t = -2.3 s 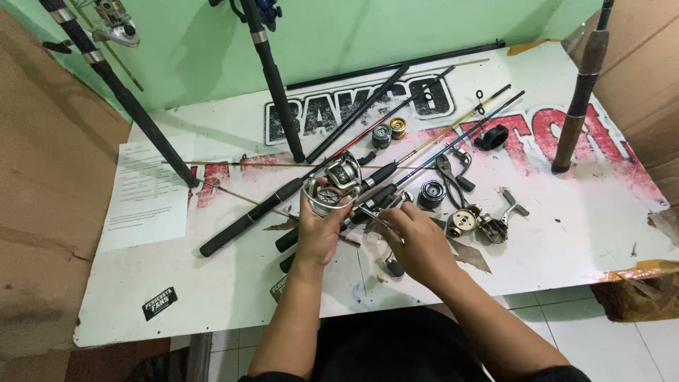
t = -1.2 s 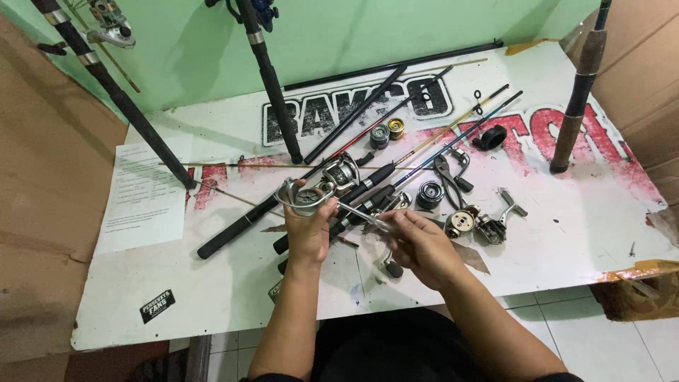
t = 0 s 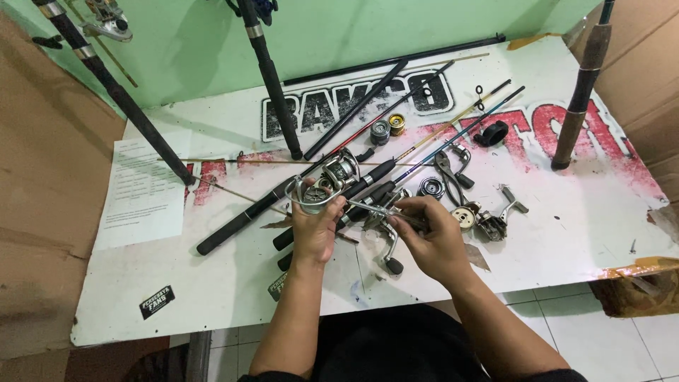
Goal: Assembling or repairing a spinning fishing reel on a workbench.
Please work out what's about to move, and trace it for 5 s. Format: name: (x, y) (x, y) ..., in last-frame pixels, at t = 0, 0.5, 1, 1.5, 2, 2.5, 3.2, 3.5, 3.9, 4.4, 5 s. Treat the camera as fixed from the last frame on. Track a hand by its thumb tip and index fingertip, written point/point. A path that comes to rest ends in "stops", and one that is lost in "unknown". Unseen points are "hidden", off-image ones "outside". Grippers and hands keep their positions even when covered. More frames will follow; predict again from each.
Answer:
silver reel rotor with wire bail: (314, 195) (315, 195) (315, 198) (316, 199) (317, 201) (314, 199) (322, 202) (327, 204) (332, 203) stops
clear-handled screwdriver: (389, 213) (389, 212) (392, 214) (395, 213) (398, 215) (391, 220) (378, 203) (370, 206) (377, 206) (377, 205) (366, 204)
left hand: (341, 198)/(313, 182) (343, 200)/(315, 182) (341, 201)/(314, 184) (343, 205)/(315, 186) (341, 203)/(314, 185) (336, 201)/(310, 183) (338, 200)/(325, 187) (350, 204)/(329, 187) stops
right hand: (388, 221)/(393, 207) (394, 212)/(398, 203) (398, 212)/(396, 204) (396, 215)/(397, 204) (390, 219)/(396, 205) (391, 227)/(395, 216) (371, 224)/(369, 210) (355, 211)/(355, 202) (361, 204)/(362, 197) (358, 208)/(361, 203) (360, 200)/(365, 195)

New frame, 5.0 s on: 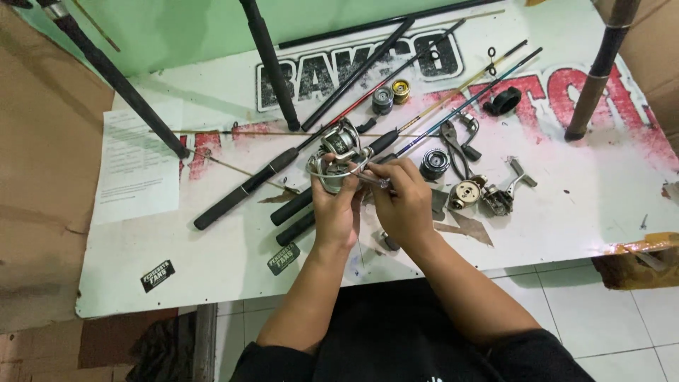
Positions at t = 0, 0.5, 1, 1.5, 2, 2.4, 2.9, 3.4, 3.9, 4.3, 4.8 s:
silver reel rotor with wire bail: (337, 174) (338, 175) (342, 175) (345, 175) (324, 171) (325, 175) stops
clear-handled screwdriver: (371, 179) (386, 176) (390, 176) (399, 174) (403, 188) (409, 201) stops
left hand: (352, 171)/(334, 161) (357, 173)/(332, 161) (362, 173)/(337, 161) (368, 174)/(344, 158) (351, 176)/(320, 152) (358, 180)/(317, 149) (361, 184)/(319, 152) (363, 183)/(321, 155) (362, 183)/(321, 156) (362, 184)/(321, 159) (366, 186)/(327, 162)
right hand: (365, 174)/(370, 169) (371, 172)/(374, 178) (374, 171)/(378, 176) (383, 176)/(384, 186) (407, 206)/(411, 187) (407, 207)/(405, 188) (411, 202)/(404, 187) (409, 203)/(414, 193) (411, 205)/(412, 190) (412, 205)/(412, 190) (405, 210)/(409, 198)

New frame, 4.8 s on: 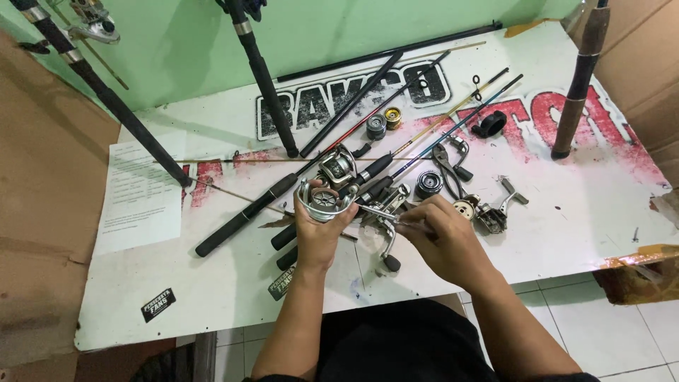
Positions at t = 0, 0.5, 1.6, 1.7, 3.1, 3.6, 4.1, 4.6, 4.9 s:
clear-handled screwdriver: (403, 221) (401, 224) (392, 228) (392, 229) (393, 236) (390, 234) (389, 235) (387, 231) (386, 228)
left hand: (360, 208)/(322, 185) (357, 207)/(321, 187) (343, 199)/(321, 191) (344, 200)/(322, 191) (344, 202)/(324, 191) stops
right hand: (398, 229)/(402, 218) (392, 230)/(396, 214) (391, 231)/(391, 234) (393, 230)/(392, 236) (385, 241)/(389, 226) (388, 236)/(385, 238) (389, 236)/(381, 237) (385, 235)/(384, 231) (387, 233)/(383, 239)

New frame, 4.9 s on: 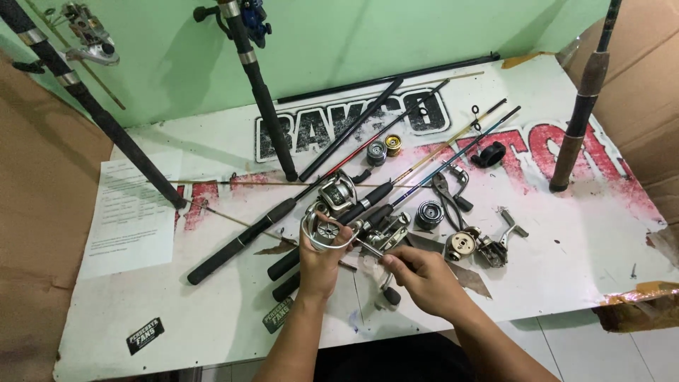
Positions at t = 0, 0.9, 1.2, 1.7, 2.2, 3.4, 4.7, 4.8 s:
silver reel rotor with wire bail: (327, 230) (323, 230) (327, 230) (322, 231) (348, 238) (360, 240) (352, 239) (353, 238)
clear-handled screwdriver: (386, 258) (387, 258) (389, 259) (401, 247) (384, 253) (417, 213) (426, 216) (403, 241)
left hand: (346, 235)/(327, 220) (341, 230)/(324, 220) (352, 228)/(329, 221) (319, 224)/(315, 209) (367, 247)/(342, 207) (357, 252)/(350, 225) (348, 246)/(340, 227) (349, 245)/(339, 227)
right hand: (388, 263)/(384, 268) (383, 268)/(379, 254) (387, 265)/(385, 260) (411, 261)/(405, 240) (378, 252)/(380, 247) (399, 220)/(401, 218) (400, 221)/(404, 219) (380, 250)/(384, 232)

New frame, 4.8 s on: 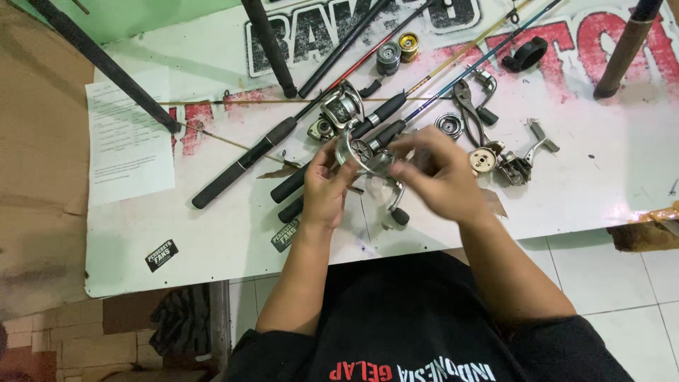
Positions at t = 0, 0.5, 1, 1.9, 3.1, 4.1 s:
silver reel rotor with wire bail: (360, 154) (360, 157) (327, 145) (327, 151) (473, 127) (433, 148)
clear-handled screwdriver: (416, 156) (428, 115) (414, 166) (412, 154) (393, 187) (393, 187)
silver reel body with crank handle: (394, 168) (394, 168) (394, 168) (394, 168) (404, 148) (348, 164)
left hand: (354, 162)/(343, 141) (352, 163)/(347, 145) (311, 144)/(321, 132) (322, 158)/(317, 140) (396, 175)/(390, 143) (332, 150)/(342, 141)
right hand: (389, 167)/(394, 146) (405, 131)/(412, 112) (413, 181)/(409, 157) (418, 165)/(417, 139) (461, 145)/(478, 115) (439, 158)/(440, 131)

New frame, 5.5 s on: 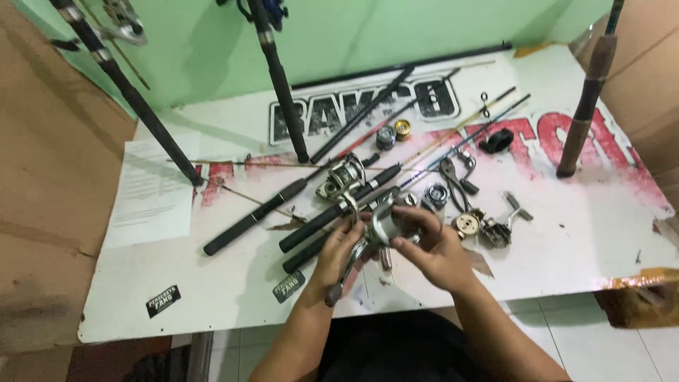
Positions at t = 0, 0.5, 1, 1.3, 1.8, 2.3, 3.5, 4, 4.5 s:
silver reel rotor with wire bail: (389, 223) (382, 221) (379, 226) (379, 223) (376, 210) (380, 207) (355, 179) (356, 183) (374, 188)
silver reel body with crank handle: (361, 233) (353, 232) (353, 232) (355, 231) (364, 231) (366, 225) (343, 198) (341, 198) (362, 205)
left hand: (361, 223)/(370, 214) (361, 221)/(368, 208) (364, 230)/(363, 209) (370, 223)/(370, 202) (353, 219)/(364, 199) (363, 218)/(365, 198) (343, 200)/(341, 192) (338, 198)/(341, 189) (360, 210)/(357, 208)
right hand: (381, 247)/(388, 215) (382, 243)/(382, 211) (377, 250)/(372, 216) (375, 246)/(375, 214) (388, 226)/(401, 189) (396, 213)/(412, 183) (396, 219)/(398, 204) (392, 216)/(399, 200) (393, 205)/(393, 190)

